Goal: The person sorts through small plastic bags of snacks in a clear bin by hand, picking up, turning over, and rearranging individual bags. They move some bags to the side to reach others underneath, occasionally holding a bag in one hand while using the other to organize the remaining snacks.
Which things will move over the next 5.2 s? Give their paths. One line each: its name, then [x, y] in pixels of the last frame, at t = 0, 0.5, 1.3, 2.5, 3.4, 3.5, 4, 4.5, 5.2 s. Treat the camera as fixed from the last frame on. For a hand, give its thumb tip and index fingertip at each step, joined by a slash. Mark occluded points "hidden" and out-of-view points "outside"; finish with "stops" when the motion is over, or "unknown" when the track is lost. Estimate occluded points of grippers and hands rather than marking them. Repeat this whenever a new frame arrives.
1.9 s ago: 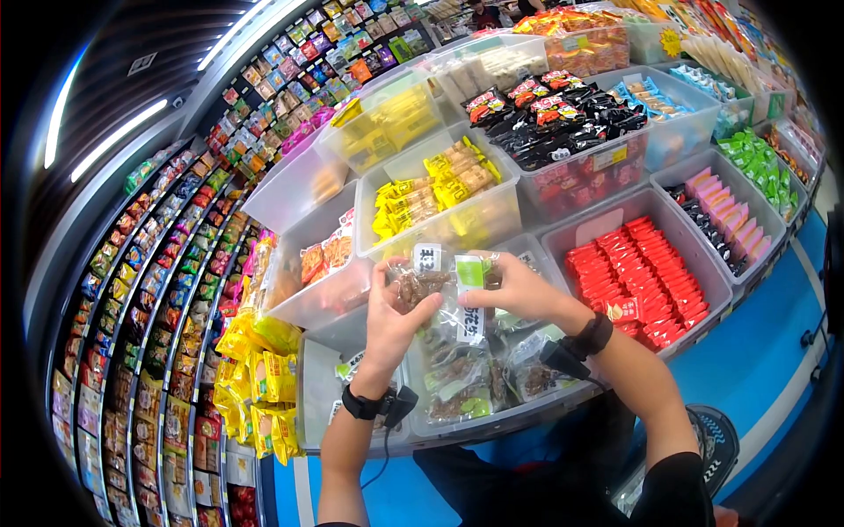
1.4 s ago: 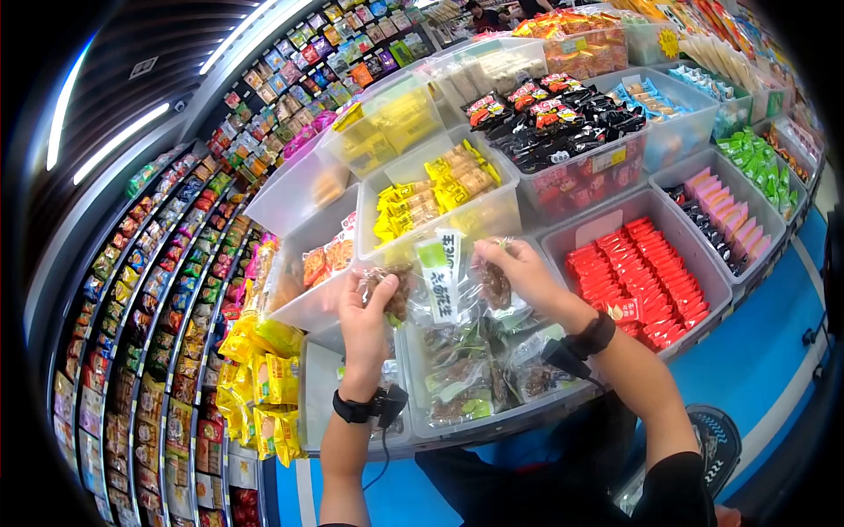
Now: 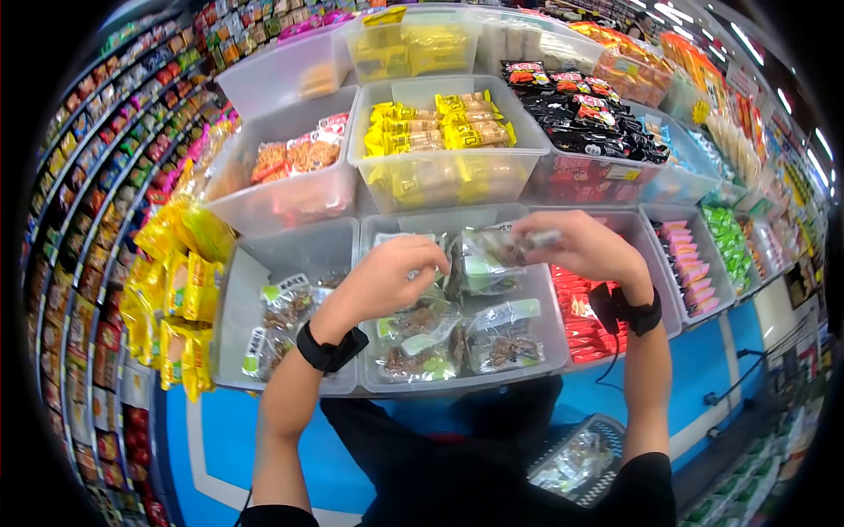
clear peanut bag with green-white label: [504, 246] [488, 275] [489, 267] stops
clear peanut bag with green-white label: [425, 263] [411, 260] [408, 269] stops
clear peanut bag with pale label: [504, 337] [504, 337] [504, 337] [488, 327] [497, 331] [495, 330] [500, 327] [496, 316] [492, 318]
clear peanut bag with long pale label: [418, 345] [418, 345] [418, 345] [418, 345] [421, 363] stops
left hand: [427, 264]/[441, 265] [423, 290]/[431, 288] [419, 296]/[424, 294] [417, 301]/[414, 301] [429, 353]/[448, 329] [424, 353]/[440, 334] [423, 354]/[435, 334] [423, 353]/[433, 333] [421, 354]/[440, 336]
right hand: [529, 255]/[514, 225] [491, 295]/[483, 285] [508, 311]/[505, 291] [515, 321]/[460, 323] [516, 351]/[498, 335] [509, 350]/[496, 329] [524, 348]/[492, 333] [520, 334]/[497, 312] [509, 337]/[500, 340]

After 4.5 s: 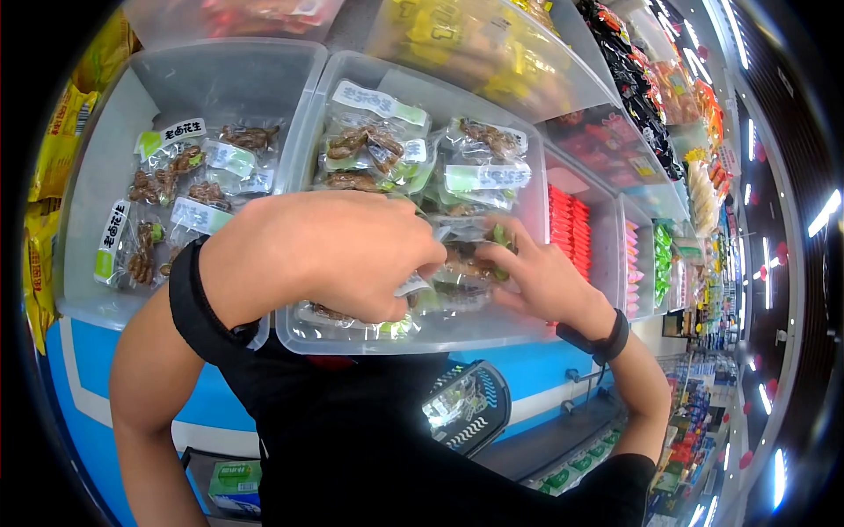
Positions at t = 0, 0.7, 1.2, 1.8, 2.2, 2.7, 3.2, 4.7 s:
clear peanut bag with pale label: [472, 253] [469, 256] [467, 245] [470, 238] stops
left hand: [392, 298]/[405, 265] [390, 300]/[416, 272] [404, 303]/[428, 277] [417, 298]/[401, 281] [419, 294]/[399, 278] [416, 299]/[401, 280] [408, 292]/[400, 281] [399, 289]/[395, 283]
right hand: [501, 288]/[486, 253] [488, 288]/[484, 292] [483, 285]/[476, 274] [479, 274]/[465, 263] [482, 272]/[476, 261] [475, 305]/[472, 262] [469, 300]/[477, 263] [507, 272]/[482, 259]

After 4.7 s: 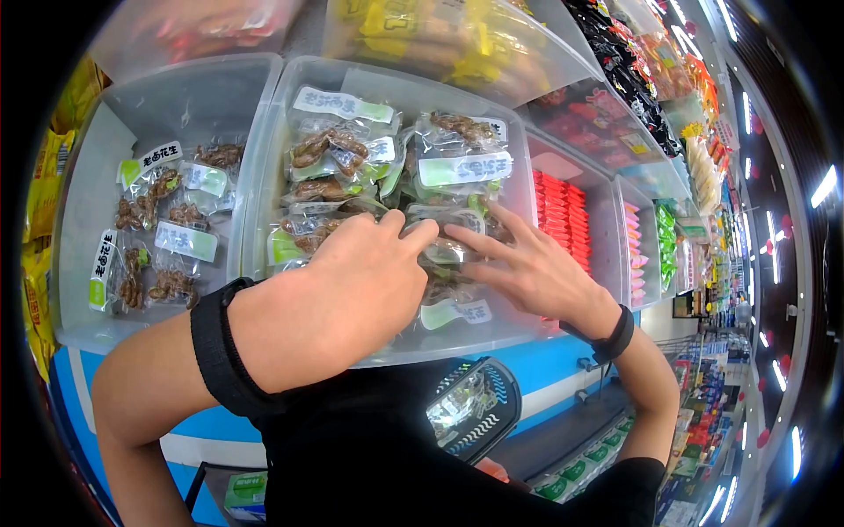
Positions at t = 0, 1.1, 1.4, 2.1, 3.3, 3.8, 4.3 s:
left hand: [373, 297]/[368, 291] [380, 297]/[370, 290] [377, 295]/[368, 288] [376, 295]/[370, 287] [390, 300]/[386, 284] stops
right hand: [493, 269]/[465, 258] [474, 275]/[471, 244] [480, 278]/[468, 244] [483, 282]/[473, 273] [461, 305]/[452, 263] [457, 298]/[441, 265] [462, 283]/[447, 258]

